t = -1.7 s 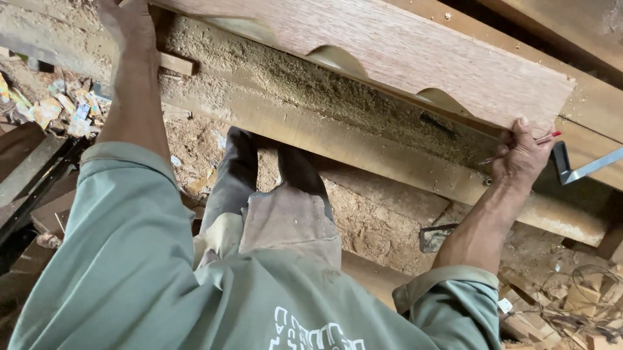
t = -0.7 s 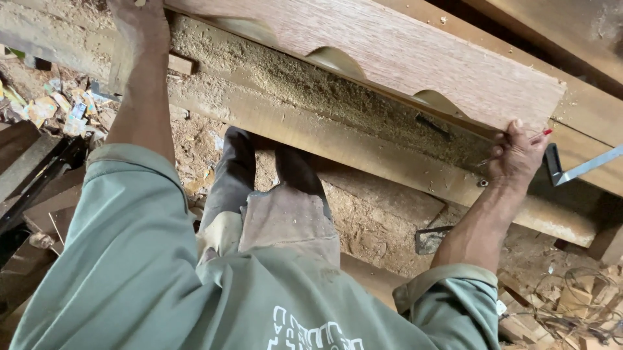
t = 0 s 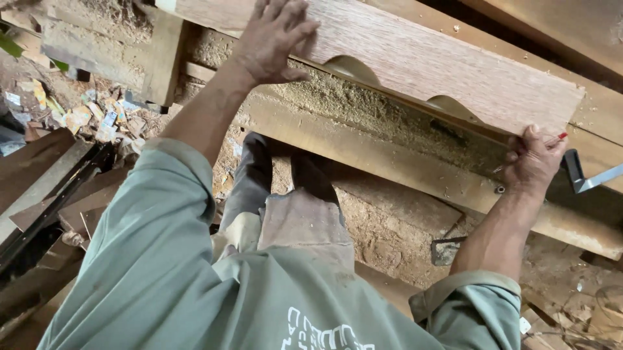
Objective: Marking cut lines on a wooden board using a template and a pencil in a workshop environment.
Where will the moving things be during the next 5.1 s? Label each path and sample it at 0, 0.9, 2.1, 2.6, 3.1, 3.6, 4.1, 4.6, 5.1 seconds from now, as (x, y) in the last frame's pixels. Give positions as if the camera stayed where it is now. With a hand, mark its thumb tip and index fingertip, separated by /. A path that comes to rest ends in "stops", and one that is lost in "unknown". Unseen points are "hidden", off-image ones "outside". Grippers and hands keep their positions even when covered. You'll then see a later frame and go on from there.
scalloped plywood template: (375, 45) (373, 42) (373, 44) (389, 47) (400, 51) (401, 55) (400, 44) (386, 48) (377, 42)
pencil with red end: (533, 153) (542, 148) (538, 148) (539, 145) (543, 148) (538, 146) (525, 137) (516, 148) (521, 151)
left hand: (309, 82)/(319, 21) (312, 70)/(341, 8) (410, 109)/(447, 55) (443, 121)/(480, 63) (476, 132)/(523, 86) (481, 123)/(523, 87) (471, 89)/(535, 79) (251, 42)/outside (217, 35)/outside
right hand: (527, 125)/(548, 138) (528, 125)/(551, 130) (527, 129)/(558, 131) (529, 131)/(560, 135) (531, 134)/(555, 135) (521, 132)/(550, 135) (516, 112)/(543, 136) (517, 115)/(538, 133) (516, 119)/(539, 132)

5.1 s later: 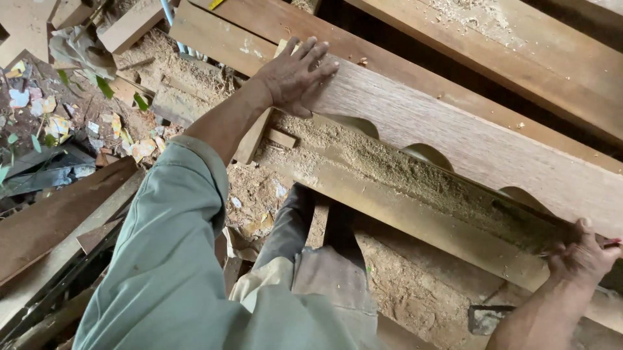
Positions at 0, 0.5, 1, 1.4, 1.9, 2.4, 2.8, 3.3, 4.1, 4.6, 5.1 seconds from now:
scalloped plywood template: (450, 138) (449, 139) (458, 136) (475, 142) (485, 150) (482, 140) (472, 137) (460, 128) (465, 135) (477, 146) (477, 145)
pencil with red end: (589, 248) (571, 251) (590, 242) (574, 251) (399, 227) (373, 210) (360, 189) (300, 216) (384, 196) (434, 167) (444, 163)
left hand: (310, 122)/(338, 65) (312, 121)/(337, 64) (310, 120)/(341, 65) (321, 122)/(346, 60) (414, 105)/(426, 72) (422, 114)/(429, 88) (423, 106)/(433, 86) (424, 102)/(432, 85) (427, 105)/(437, 82) (431, 109)/(443, 86) (431, 108)/(442, 86)
right hand: (583, 216)/(608, 232) (583, 221)/(591, 242) (581, 217)/(598, 236) (594, 226)/(597, 246) (414, 215)/(393, 204) (378, 199)/(386, 196) (353, 181)/(373, 181) (297, 208)/(311, 206) (382, 185)/(399, 194) (433, 151)/(449, 168) (447, 150)/(462, 167)

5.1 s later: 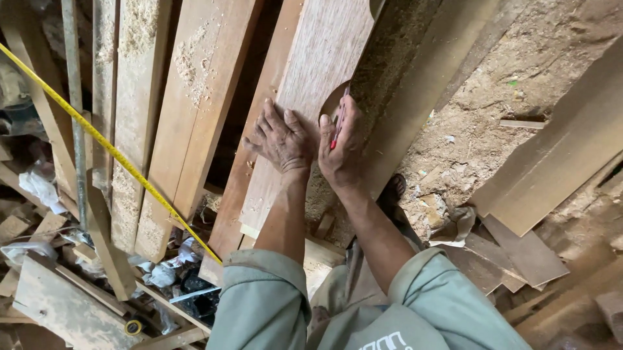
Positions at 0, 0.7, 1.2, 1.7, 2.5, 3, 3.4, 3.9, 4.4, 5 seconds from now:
scalloped plywood template: (328, 47) (325, 49) (328, 47) (327, 49) (321, 58) (311, 57) (315, 66) (305, 87) (305, 94) (312, 88)
pencil with red end: (340, 119) (334, 119) (339, 121) (337, 130) (376, 141) (376, 163) (371, 158) (374, 150) (370, 140) (355, 127)
right hand: (324, 119)/(345, 94) (319, 117)/(340, 92) (329, 120)/(339, 99) (331, 128)/(335, 106) (370, 144)/(373, 124) (368, 165)/(372, 146) (364, 161)/(367, 141) (369, 155)/(368, 138) (364, 146)/(367, 126) (350, 130)/(355, 110)

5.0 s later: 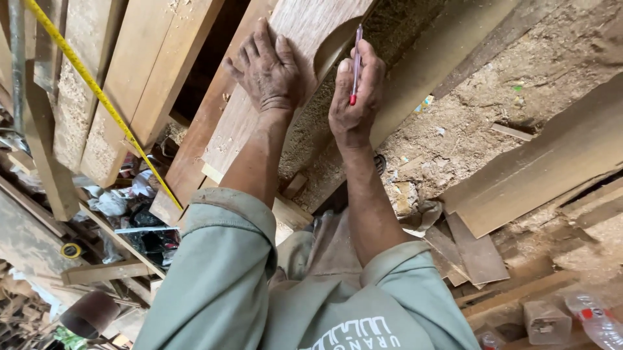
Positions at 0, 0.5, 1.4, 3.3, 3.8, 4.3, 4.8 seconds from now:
scalloped plywood template: (316, 12) (317, 10) (314, 17) outside outside outside outside
pencil with red end: (356, 65) (341, 65) (339, 76) (384, 109) (467, 124) (519, 133) (555, 139)
left hand: (282, 38)/(262, 19) (282, 36)/(264, 18) (283, 39)/(263, 21) (283, 35)/(264, 12) (264, 31)/(248, 12) (287, 41)/(249, 18) (288, 48)/(244, 37)
right hand: (349, 66)/(361, 43) (338, 67)/(342, 41) (337, 79)/(333, 57) (382, 116)/(373, 101) unknown

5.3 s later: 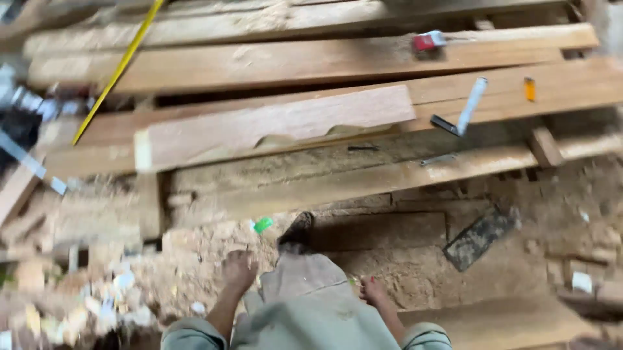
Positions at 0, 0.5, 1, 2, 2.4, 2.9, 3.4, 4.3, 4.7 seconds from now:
scalloped plywood template: (282, 122) (282, 122) (282, 122) (286, 120) (271, 122) (271, 124) (273, 125) (270, 122) (268, 123)
pencil with red end: (360, 289) hidden hidden (421, 120) (410, 128) (417, 134) stops
left hand: (257, 260)/(252, 252) (256, 347)/outside (259, 305)/(254, 306) (289, 264)/(285, 267) (294, 253)/(288, 256) (288, 198)/(282, 199) (288, 255)/(283, 258) (299, 270)/(296, 275) (302, 270)/(298, 274)
right hand: (361, 278)/(363, 286) (372, 279)/(374, 276) (384, 218)/(388, 222) (413, 115)/(413, 119) (398, 116)/(402, 120) stops

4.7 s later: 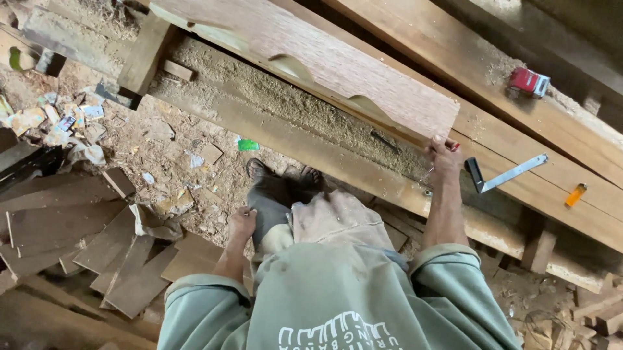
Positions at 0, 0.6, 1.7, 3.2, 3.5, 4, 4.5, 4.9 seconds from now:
left hand: (255, 209)/(250, 210) (257, 210)/(251, 211) (255, 207)/(250, 207) (336, 106)/(356, 54) (336, 102)/(356, 58) stops

